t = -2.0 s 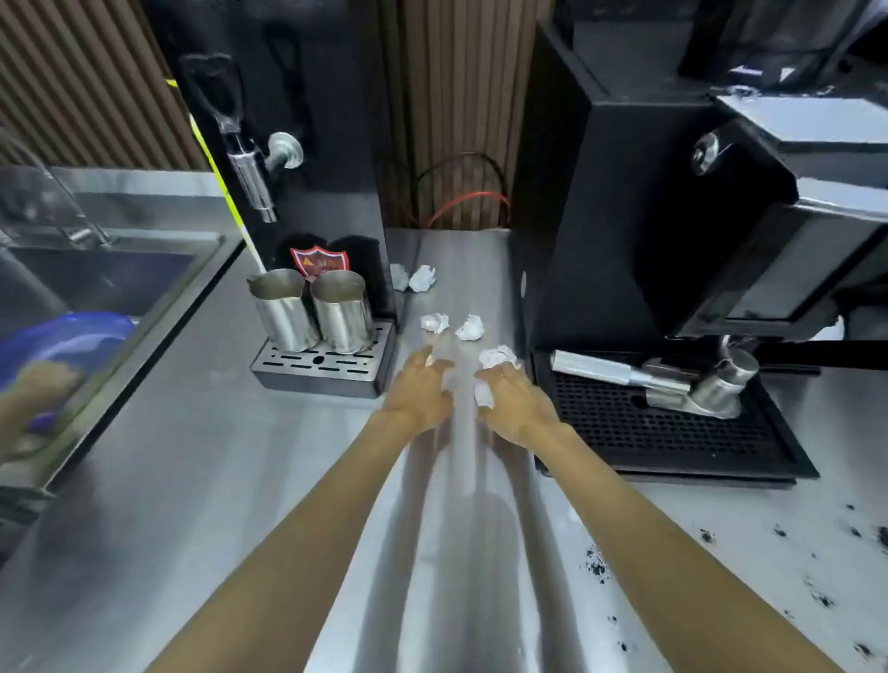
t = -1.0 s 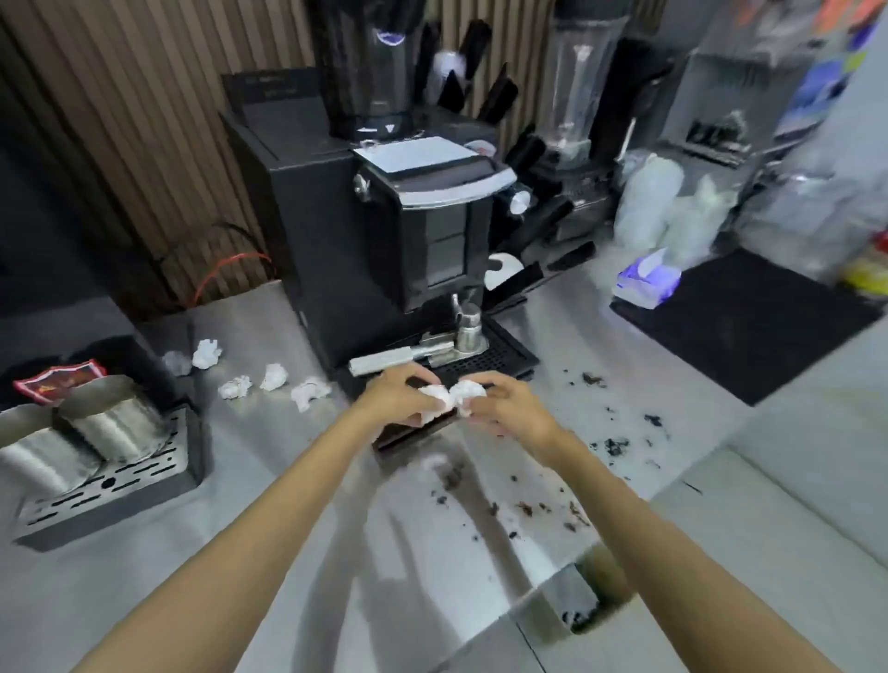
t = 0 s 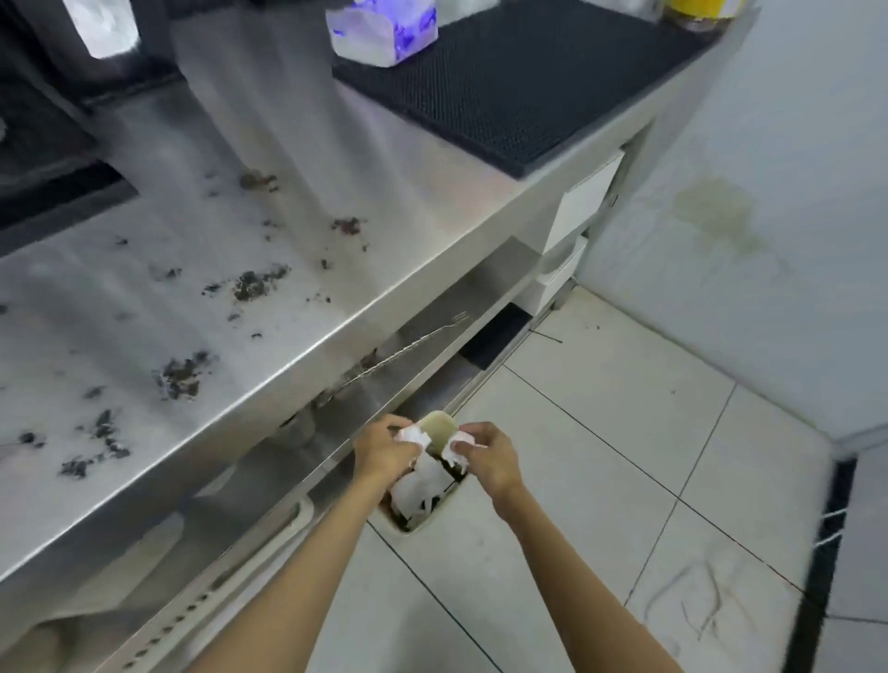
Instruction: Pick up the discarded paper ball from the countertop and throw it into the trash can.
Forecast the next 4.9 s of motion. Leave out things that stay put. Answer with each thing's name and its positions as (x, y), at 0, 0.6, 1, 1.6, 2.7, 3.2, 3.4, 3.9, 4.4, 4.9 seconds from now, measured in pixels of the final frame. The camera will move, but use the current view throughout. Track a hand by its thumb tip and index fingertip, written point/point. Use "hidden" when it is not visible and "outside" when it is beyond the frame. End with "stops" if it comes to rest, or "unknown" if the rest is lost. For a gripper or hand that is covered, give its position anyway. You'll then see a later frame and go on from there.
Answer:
crumpled white paper ball: outside outside outside outside outside (115, 233) (451, 332) (444, 447) (447, 429) hidden
crumpled white paper ball: outside outside outside outside outside outside (313, 332) (407, 450) hidden hidden
left hand: (419, 447)/(414, 426) (444, 435)/(438, 411) (239, 192)/(259, 195) outside outside outside (282, 355)/(327, 312) (403, 462)/(415, 440) (422, 447)/(432, 425) (287, 201)/(303, 171)
right hand: (453, 444)/(456, 433) (468, 418)/(456, 406) (319, 123)/(314, 151) outside outside (65, 263)/(131, 221) (429, 351)/(448, 325) (433, 460)/(441, 440) (441, 440)/(444, 424) (360, 171)/(361, 156)

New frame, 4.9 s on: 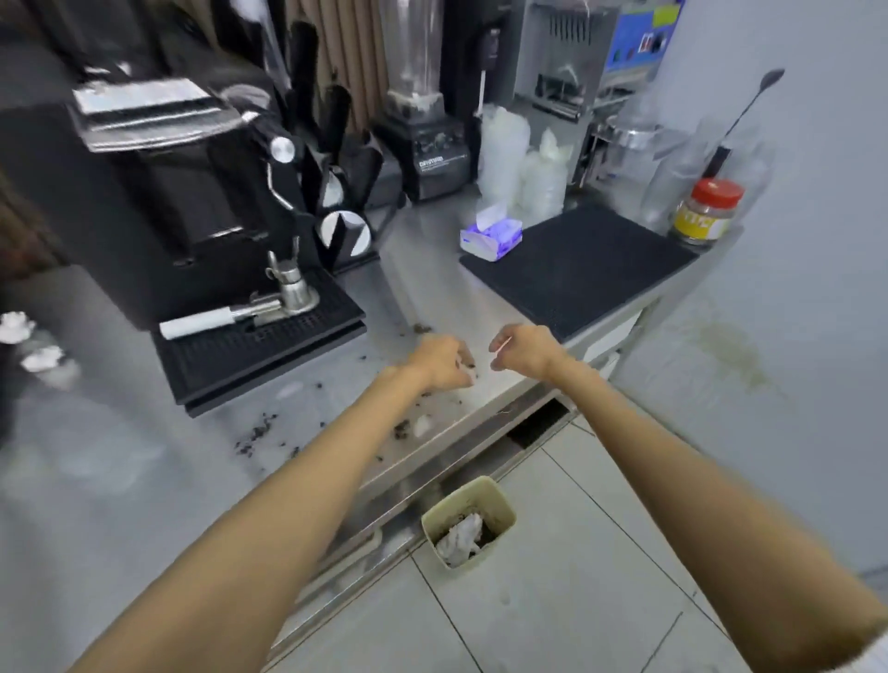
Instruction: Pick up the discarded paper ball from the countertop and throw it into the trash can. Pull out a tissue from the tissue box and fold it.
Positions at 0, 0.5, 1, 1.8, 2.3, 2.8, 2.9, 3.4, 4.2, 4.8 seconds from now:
crumpled white paper ball: (42, 359) (42, 359) (51, 357) (67, 356) (125, 398) (418, 434) (469, 451) (476, 504) hidden hidden
crumpled white paper ball: (14, 327) (14, 327) (14, 327) (33, 310) (90, 341) (452, 396) (505, 417) (502, 502) hidden hidden
left hand: (471, 377)/(471, 360) (88, 358)/(94, 348) (26, 355)/(32, 339) (28, 356)/(46, 342) (95, 396)/(112, 391) (413, 439)/(417, 421) (467, 456)/(470, 438) (478, 506)/(478, 500) (587, 392)/(583, 381) (525, 237)/(518, 240)
right hand: (493, 364)/(491, 352) (138, 342)/(142, 332) (41, 309)/(34, 313) (27, 311)/(23, 300) (85, 344)/(92, 329) (445, 403)/(449, 384) (496, 424)/(503, 403) (497, 507)/(505, 492) (615, 391)/(617, 381) (558, 226)/(555, 218)

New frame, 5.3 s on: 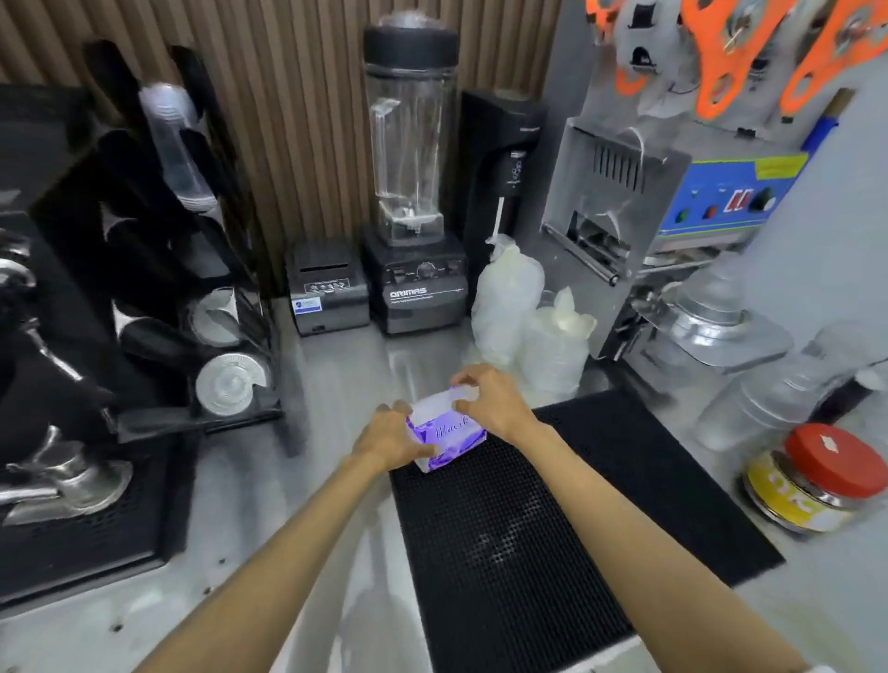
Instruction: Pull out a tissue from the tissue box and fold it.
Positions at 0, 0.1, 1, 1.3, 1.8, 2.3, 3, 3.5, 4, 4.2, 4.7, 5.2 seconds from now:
purple tissue pack: (448, 436) (446, 438) (437, 409) (437, 408) (437, 397) stops
white tissue sheet: (441, 405) (434, 402) (425, 368) (427, 320) (411, 348) (297, 336) (126, 517) (67, 541) outside outside outside outside
left hand: (440, 450)/(408, 411) (449, 453)/(400, 400) (436, 426)/(407, 390) (438, 430)/(400, 386) (401, 321)/(405, 312) (247, 297)/(262, 281) outside outside outside outside outside outside
right hand: (456, 405)/(454, 383) (448, 407)/(443, 373) (431, 347)/(427, 346) (443, 273)/(440, 270) (412, 304)/(402, 298) (308, 290)/(291, 286) (33, 443)/(12, 406) (14, 509)/outside outside outside outside outside

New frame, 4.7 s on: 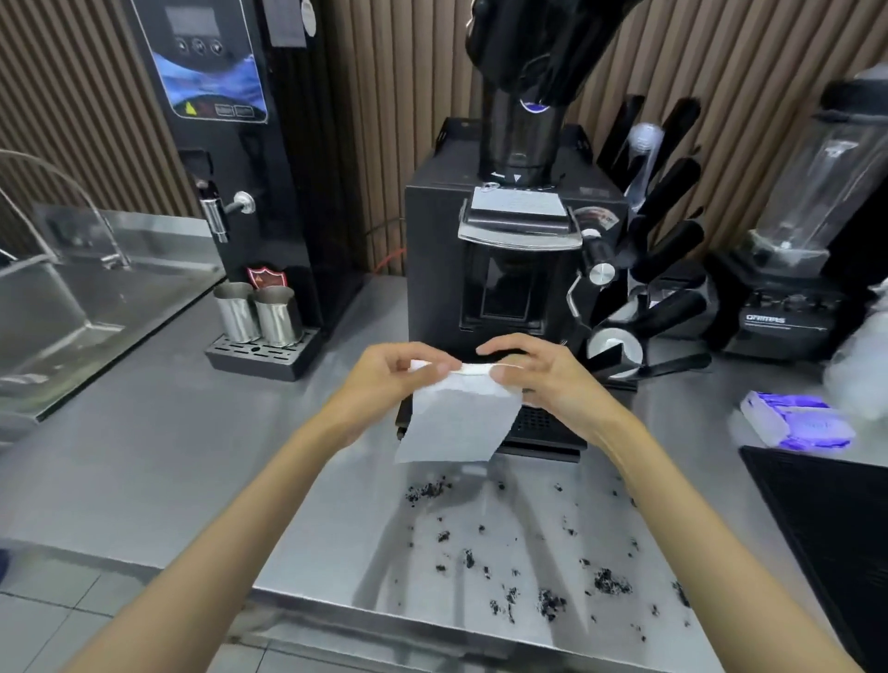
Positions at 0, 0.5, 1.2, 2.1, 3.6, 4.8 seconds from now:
white tissue sheet: (462, 412) (447, 382) (470, 393) (474, 382) (446, 371) (376, 416)
left hand: (453, 368)/(464, 362) (425, 339)/(438, 338) (450, 365)/(440, 365) (440, 353)/(442, 344) (417, 362)/(423, 337) (347, 421)/(354, 408)
right hand: (488, 371)/(475, 357) (472, 346)/(462, 341) (492, 364)/(489, 365) (489, 355)/(485, 354) (468, 352)/(460, 330) (408, 418)/(397, 410)

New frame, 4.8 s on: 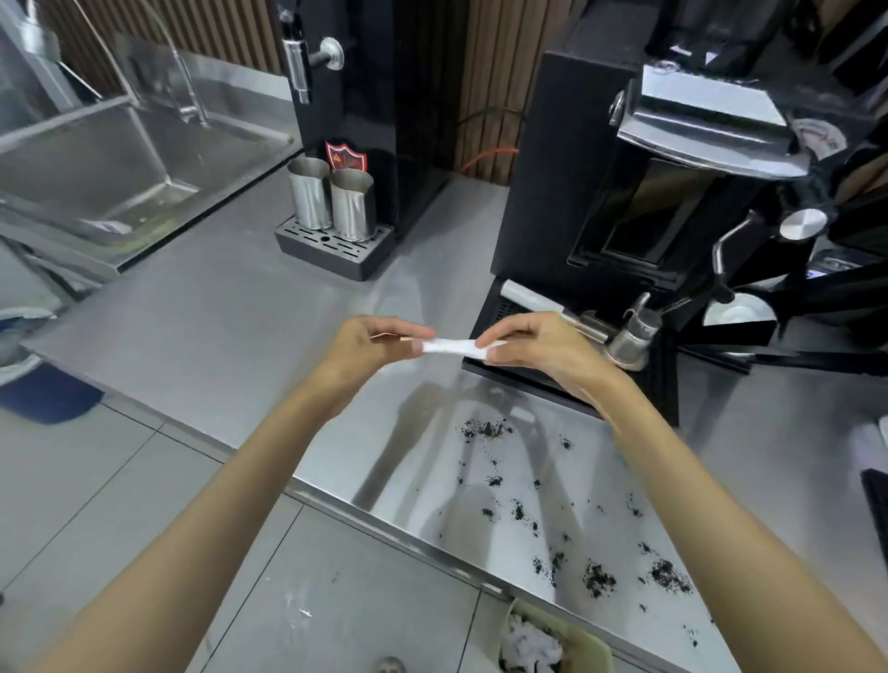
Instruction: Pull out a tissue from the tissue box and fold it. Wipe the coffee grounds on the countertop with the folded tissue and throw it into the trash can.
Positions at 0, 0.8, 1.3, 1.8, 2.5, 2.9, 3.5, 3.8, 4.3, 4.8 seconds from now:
white tissue sheet: (454, 348) (473, 416) (411, 424) (414, 470) (437, 490) (473, 461) (512, 477) (506, 423) (538, 478) (469, 495)
left hand: (420, 347)/(432, 335) (447, 429)/(452, 431) (381, 436)/(397, 423) (392, 481)/(397, 473) (426, 516)/(434, 494) (462, 492)/(469, 470) (496, 495)/(504, 485) (476, 439)/(490, 424) (504, 486)/(523, 477) (450, 517)/(456, 501)
right hand: (488, 357)/(478, 346) (500, 420)/(492, 420) (441, 404)/(429, 407) (433, 439)/(426, 446) (446, 452)/(437, 464) (478, 423)/(468, 433) (528, 453)/(524, 458) (522, 401)/(514, 400) (565, 477)/(560, 479) (484, 457)/(473, 465)

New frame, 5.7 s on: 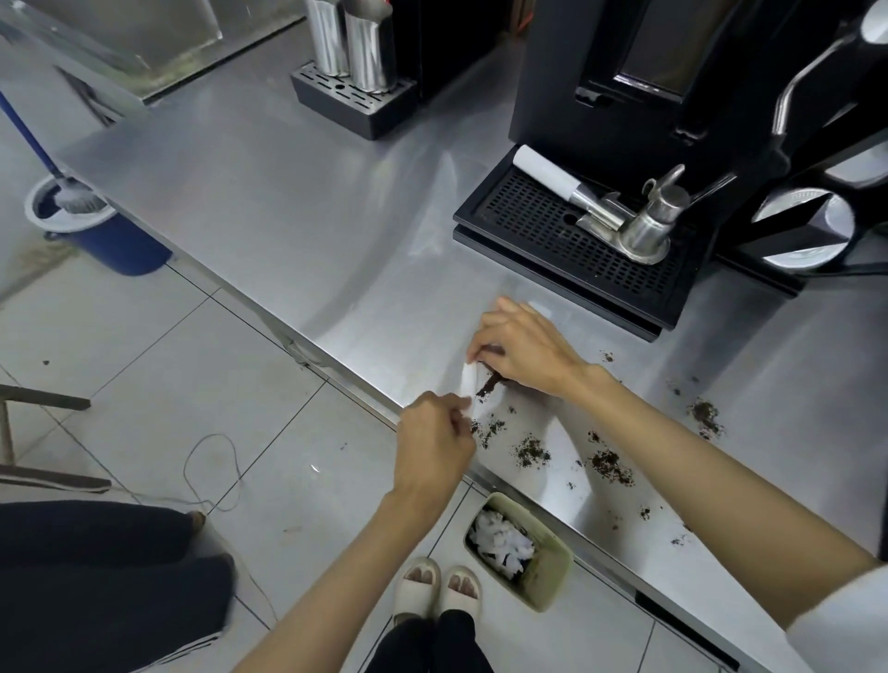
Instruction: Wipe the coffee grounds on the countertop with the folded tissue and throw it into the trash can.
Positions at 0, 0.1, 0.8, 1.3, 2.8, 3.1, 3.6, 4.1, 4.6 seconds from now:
white tissue sheet: (469, 384) (497, 386) (529, 310) (518, 362) (536, 428) (529, 419) (577, 446) (577, 330) (608, 407)
left hand: (456, 415)/(467, 396) (482, 413)/(493, 395) (498, 312)/(516, 302) (475, 357)/(506, 352) (518, 453)/(526, 432) (508, 451)/(519, 427) (562, 474)/(565, 451) (543, 335)/(554, 320) (565, 402)/(588, 397)
right hand: (473, 348)/(467, 355) (503, 351)/(494, 358) (567, 312)/(557, 318) (556, 365)/(547, 360) (548, 390)/(538, 392) (539, 380)/(530, 379) (580, 404)/(570, 407) (616, 318)/(608, 330) (645, 411)/(636, 409)

